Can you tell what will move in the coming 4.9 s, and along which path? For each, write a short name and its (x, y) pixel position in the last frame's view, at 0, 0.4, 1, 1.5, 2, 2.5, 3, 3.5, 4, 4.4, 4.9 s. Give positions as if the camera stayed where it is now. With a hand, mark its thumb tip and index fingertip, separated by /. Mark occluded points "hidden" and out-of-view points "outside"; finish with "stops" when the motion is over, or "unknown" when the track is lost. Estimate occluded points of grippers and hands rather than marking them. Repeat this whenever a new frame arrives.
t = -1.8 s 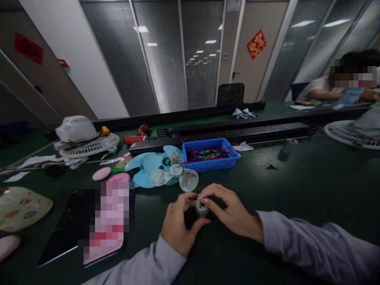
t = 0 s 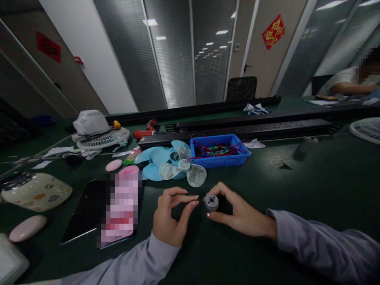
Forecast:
left hand: (192, 203)/(191, 196) (185, 223)/(182, 212) (206, 201)/(204, 196) (211, 206)/(204, 192) (210, 200)/(210, 194) (194, 216)/(192, 207) (191, 217)/(189, 209) (208, 204)/(204, 197) (207, 202)/(206, 195) stops

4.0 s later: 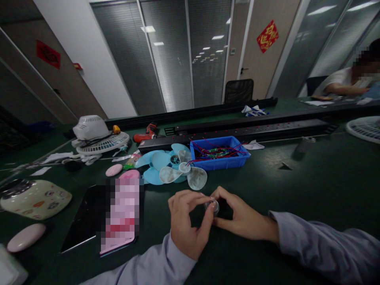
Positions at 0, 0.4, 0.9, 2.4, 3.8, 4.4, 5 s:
left hand: (208, 205)/(208, 198) (208, 205)/(209, 198) (208, 205)/(208, 198) (210, 205)/(205, 199) (208, 205)/(203, 196) (213, 210)/(202, 193) (217, 216)/(205, 194)
right hand: (212, 221)/(213, 208) (211, 220)/(213, 208) (212, 221)/(212, 208) (212, 220)/(213, 208) (212, 222)/(212, 208) (215, 222)/(212, 208) (221, 224)/(211, 204)

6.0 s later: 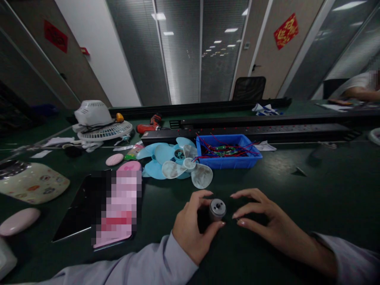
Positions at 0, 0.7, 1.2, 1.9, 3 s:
left hand: (217, 223)/(211, 196) (218, 223)/(217, 202) (219, 224)/(218, 203) (224, 224)/(215, 191) (206, 202)/(211, 204)
right hand: (238, 223)/(233, 218) (238, 206)/(234, 202) (225, 204)/(220, 202) (226, 217)/(216, 191) (219, 223)/(221, 207)

